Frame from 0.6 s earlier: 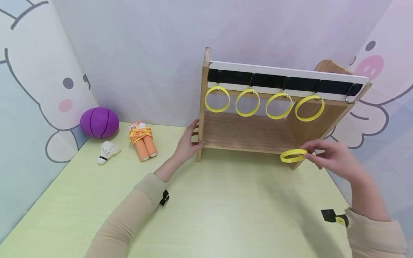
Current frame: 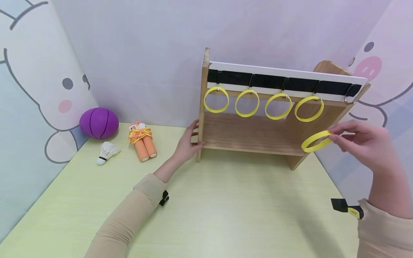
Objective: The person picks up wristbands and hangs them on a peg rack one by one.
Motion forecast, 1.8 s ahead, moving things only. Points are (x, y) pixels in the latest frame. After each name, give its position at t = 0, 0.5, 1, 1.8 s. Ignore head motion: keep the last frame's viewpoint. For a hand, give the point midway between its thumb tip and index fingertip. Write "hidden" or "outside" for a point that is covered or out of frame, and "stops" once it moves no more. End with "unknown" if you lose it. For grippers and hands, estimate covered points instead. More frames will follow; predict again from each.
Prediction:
yellow wristband: (318, 141) (342, 119) (346, 110) (339, 111)
right hand: (335, 135) (364, 106) (368, 98) (370, 99)

